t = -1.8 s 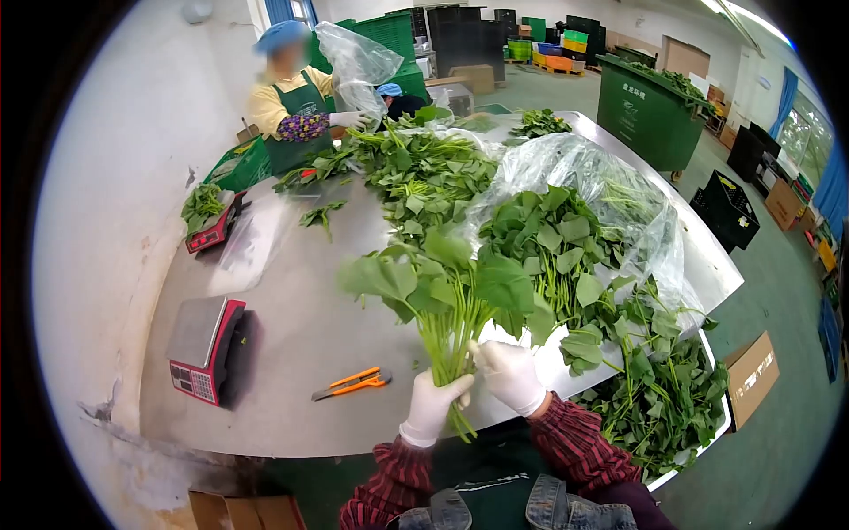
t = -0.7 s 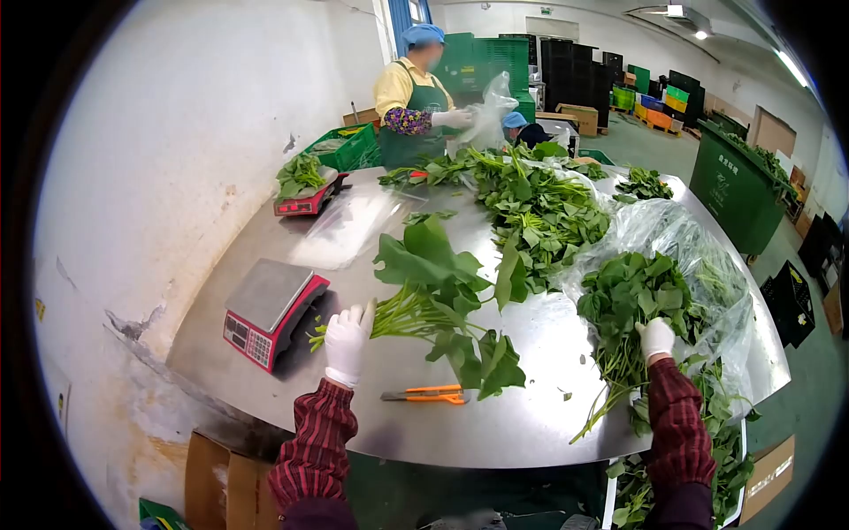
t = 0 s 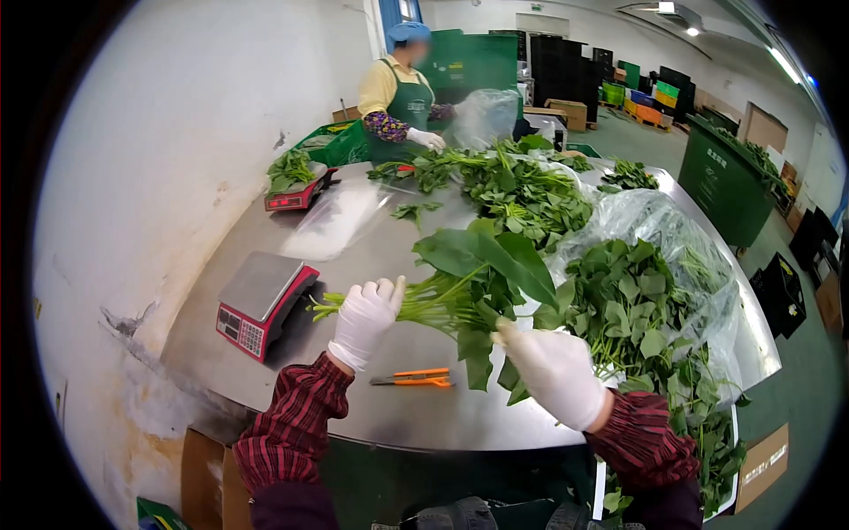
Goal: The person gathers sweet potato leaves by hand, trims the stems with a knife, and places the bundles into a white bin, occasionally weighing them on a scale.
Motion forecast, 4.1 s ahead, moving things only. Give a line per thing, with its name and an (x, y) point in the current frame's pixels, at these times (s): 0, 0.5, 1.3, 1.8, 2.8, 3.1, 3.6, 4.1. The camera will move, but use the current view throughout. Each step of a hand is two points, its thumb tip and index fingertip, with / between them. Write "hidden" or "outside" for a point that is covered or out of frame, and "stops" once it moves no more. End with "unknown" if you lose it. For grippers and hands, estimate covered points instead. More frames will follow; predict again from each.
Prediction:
thick bundle of sweet potato leaves: (451, 299) (492, 314) (511, 328) (518, 297) (518, 300) (491, 294) (520, 298) (653, 276)
left hand: (382, 303)/(397, 276) (431, 323)/(447, 298) (453, 341)/(464, 316) (447, 323)/(455, 298) (505, 364)/(524, 366) (518, 358)/(521, 348) (538, 367)/(538, 353) (424, 385)/(426, 366)
right hand: (516, 346)/(509, 321) (496, 331)/(498, 327) (554, 316)/(557, 317) (687, 380)/(688, 380) (612, 299)/(615, 305) (600, 336)/(624, 332) (522, 395)/(520, 402) (658, 359)/(658, 378)

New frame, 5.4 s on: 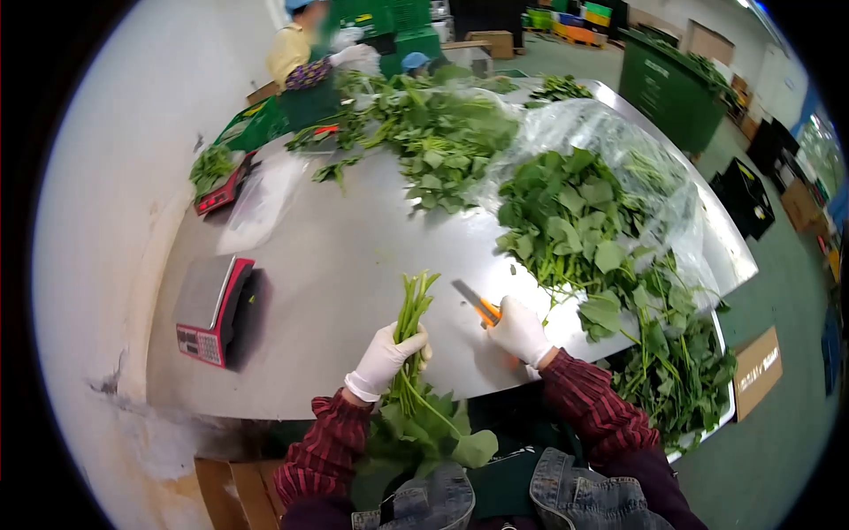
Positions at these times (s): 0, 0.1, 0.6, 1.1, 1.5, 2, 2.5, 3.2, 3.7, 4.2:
orange utility knife: (483, 307) (542, 310) (653, 416) (679, 433) (667, 415) (658, 402) (598, 371) (452, 331) (391, 312) (325, 318)
thick bundle of sweet potato leaves: (414, 391) (442, 395) (591, 426) (617, 396) (431, 266) (349, 254) (339, 156) (294, 221) stops
handful of loose leafy scraps: hidden hidden hidden hidden hidden hidden hidden (670, 291) (690, 315) (704, 370)
left hand: (428, 336)/(426, 339) (466, 341)/(464, 342) (630, 406)/(624, 409) (632, 340)/(633, 340) (349, 245)/(363, 245) (390, 224)/(387, 216) (355, 158)/(354, 147) (412, 320)/(428, 294) (395, 321)/(405, 306) (392, 306)/(396, 277)
right hand: (491, 324)/(506, 315) (537, 324)/(547, 317) (633, 420)/(644, 412) (666, 428)/(669, 433) (654, 412)/(658, 420) (649, 402)/(654, 409) (579, 372)/(594, 365) (537, 301)/(549, 298) (678, 351)/(674, 357) (680, 384)/(683, 394)

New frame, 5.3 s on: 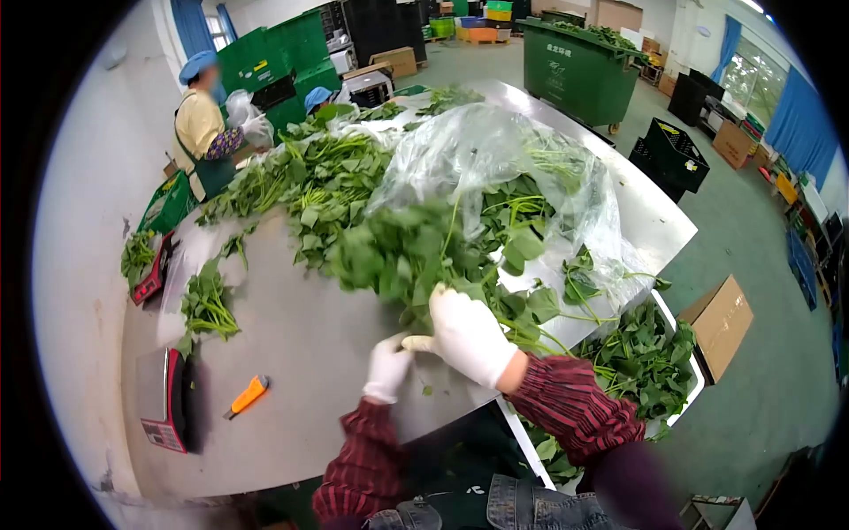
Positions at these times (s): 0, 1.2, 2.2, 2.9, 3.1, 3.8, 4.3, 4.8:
large heap of sweet potato leaves: (418, 265) (410, 283) (398, 304) stops
broad-leafed sweet potato sprig: hidden hidden (340, 277) (387, 269) (479, 267) hidden hidden hidden
small bunch of sweet potato stems: hidden hidden hidden hidden hidden (360, 299) (397, 274) (358, 286)
left hand: (406, 347)/(413, 337) (445, 354)/(446, 340) (381, 341)/(387, 336) (412, 359)/(415, 351) (434, 370)/(427, 351) (383, 379)/(381, 371) (389, 343)/(387, 329) (393, 353)/(394, 342)
right hand: (422, 328)/(449, 298) (460, 295)/(474, 290) (588, 337)/(584, 348) (397, 341)/(423, 336) (473, 324)/(491, 339) (393, 341)/(406, 341) (446, 312)/(444, 319) (417, 370)/(406, 391)

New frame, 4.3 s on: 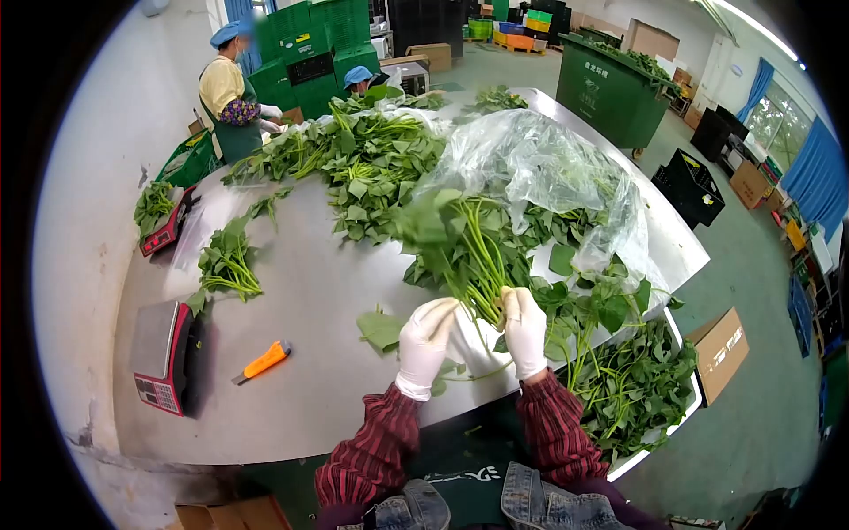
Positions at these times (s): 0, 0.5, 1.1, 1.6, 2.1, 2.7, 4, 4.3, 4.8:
small bunch of sweet potato stems: (464, 252) (434, 255) (435, 269) (424, 273) (380, 280) (471, 278) (306, 309) (351, 300) (393, 284)
single sweet potato sprig: hidden hidden hidden hidden hidden hidden (455, 302) (438, 267) (425, 264)
left hand: (451, 316)/(451, 302) (462, 324)/(460, 315) (453, 343)/(452, 335) (455, 353)/(459, 342) (409, 334)/(412, 327) (428, 361)/(432, 341) (363, 344)/(380, 340) (418, 346)/(426, 337) (437, 349)/(445, 348)
right hand: (508, 293)/(503, 301) (482, 343)/(467, 363) (475, 354)/(472, 358) (466, 350)/(477, 348) (533, 374)/(535, 372) (537, 311)/(538, 283) (476, 347)/(485, 344) (464, 355)/(461, 369) (563, 319)/(573, 326)

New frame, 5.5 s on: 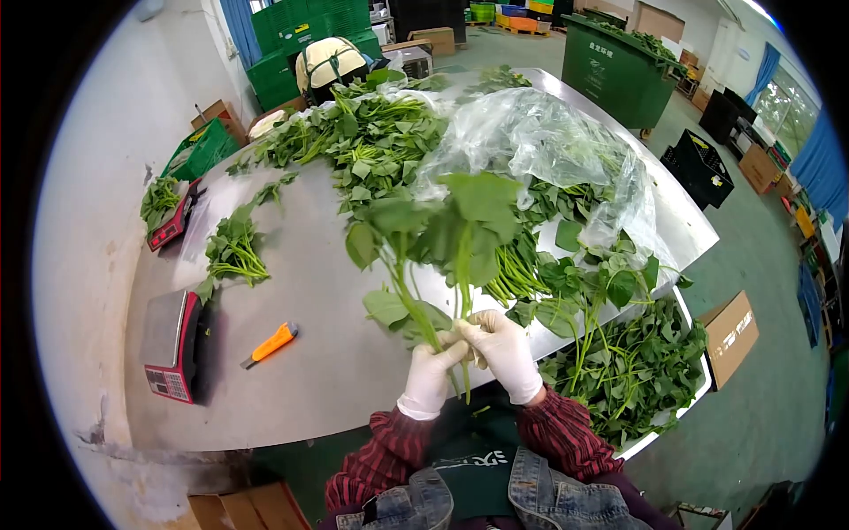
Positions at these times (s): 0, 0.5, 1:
small bunch of sweet potato stems: (427, 258) (387, 256) (464, 262)
single sweet potato sprig: (470, 245) (410, 247) hidden
left hand: (459, 343)/(462, 339) (430, 320)/(435, 322) (459, 346)/(460, 335)
right hand: (463, 324)/(467, 332) (561, 325)/(570, 338) (438, 320)/(450, 323)

